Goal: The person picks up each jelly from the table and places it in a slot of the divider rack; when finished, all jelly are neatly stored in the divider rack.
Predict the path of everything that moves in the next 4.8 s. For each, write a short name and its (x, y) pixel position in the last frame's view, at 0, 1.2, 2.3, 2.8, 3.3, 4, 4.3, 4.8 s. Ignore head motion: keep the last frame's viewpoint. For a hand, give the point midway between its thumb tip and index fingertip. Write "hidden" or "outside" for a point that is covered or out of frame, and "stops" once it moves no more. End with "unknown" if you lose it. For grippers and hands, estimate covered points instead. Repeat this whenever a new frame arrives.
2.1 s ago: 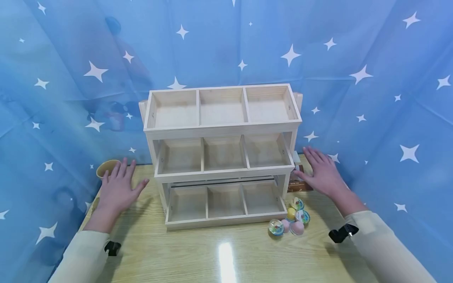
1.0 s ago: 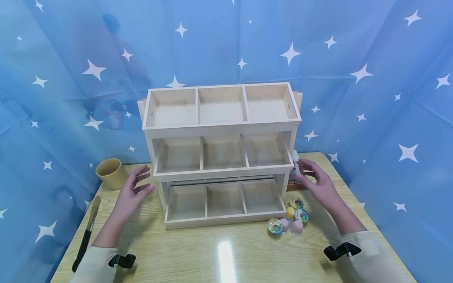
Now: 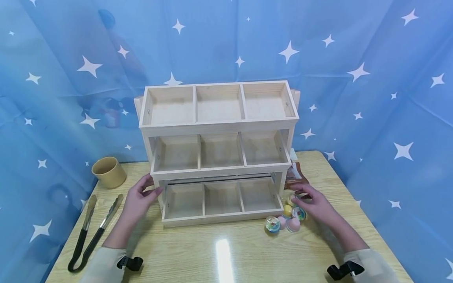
yellow jelly cup: (293, 200) (292, 200) (293, 195) (287, 197) (264, 198) (238, 199) (227, 198) (205, 199)
right hand: (298, 193) (295, 197) (298, 193) (293, 196) (271, 197) (244, 198) (232, 197) (210, 199)

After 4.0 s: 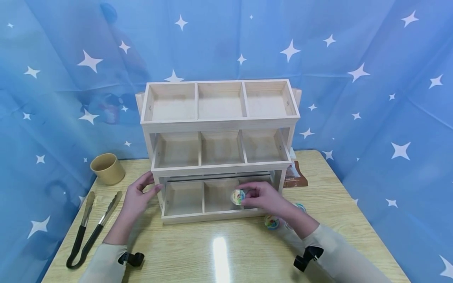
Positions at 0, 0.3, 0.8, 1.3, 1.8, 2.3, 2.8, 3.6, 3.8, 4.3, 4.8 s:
yellow jelly cup: (238, 197) (227, 196) (205, 196) (186, 200) (175, 202) (174, 207) stops
right hand: (244, 196) (232, 195) (210, 196) (190, 199) (179, 202) (178, 206) (179, 205) (207, 201) (221, 201) (263, 199) (294, 200)

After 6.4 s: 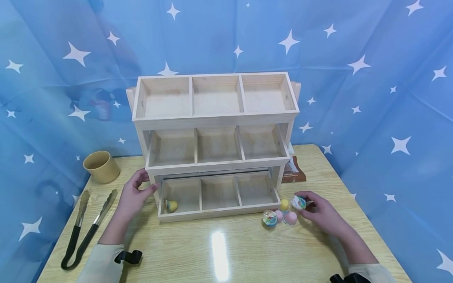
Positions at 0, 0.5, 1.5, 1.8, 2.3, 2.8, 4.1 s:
white jelly cup: (299, 203) (298, 196) (255, 194) (241, 195) (218, 198) (199, 198) (185, 200)
right hand: (302, 203) (301, 196) (258, 197) (243, 198) (221, 201) (201, 201) (189, 202)

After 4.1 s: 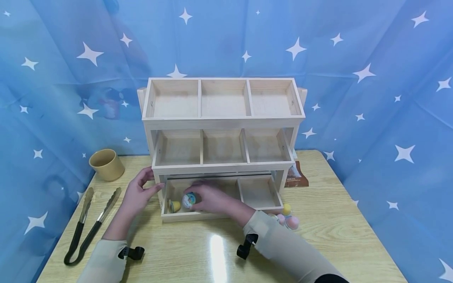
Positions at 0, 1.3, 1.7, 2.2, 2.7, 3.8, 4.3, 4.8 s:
pink jelly cup: (292, 222) (292, 222) (292, 222) (292, 222) (292, 222) (296, 220) (290, 207) (265, 199)
right hand: (192, 202) (229, 201) (255, 201) (284, 205) (297, 214) (298, 222) (292, 210) (267, 203)

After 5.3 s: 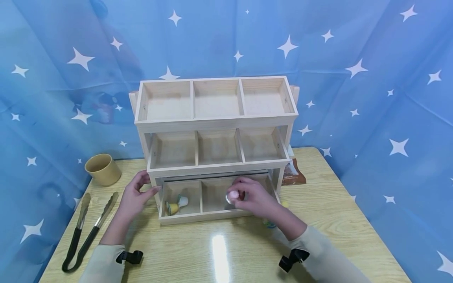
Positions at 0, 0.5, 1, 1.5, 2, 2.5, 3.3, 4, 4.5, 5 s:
pink jelly cup: (233, 197) (221, 200) (212, 200) (211, 201) stops
right hand: (237, 199) (225, 202) (216, 201) (214, 201) (213, 201) (228, 198) (272, 200) (288, 213) (284, 220) (283, 224)

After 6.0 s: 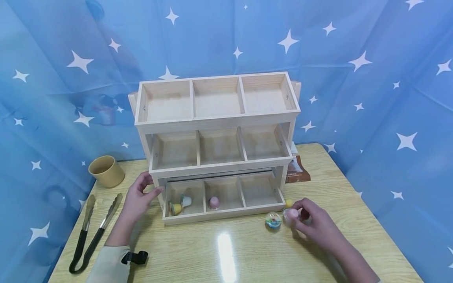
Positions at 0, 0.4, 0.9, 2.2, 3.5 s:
pink jelly cup: (291, 215) (288, 208) (268, 200) (233, 197) (228, 201)
right hand: (297, 216) (293, 208) (274, 202) (239, 198) (232, 198)

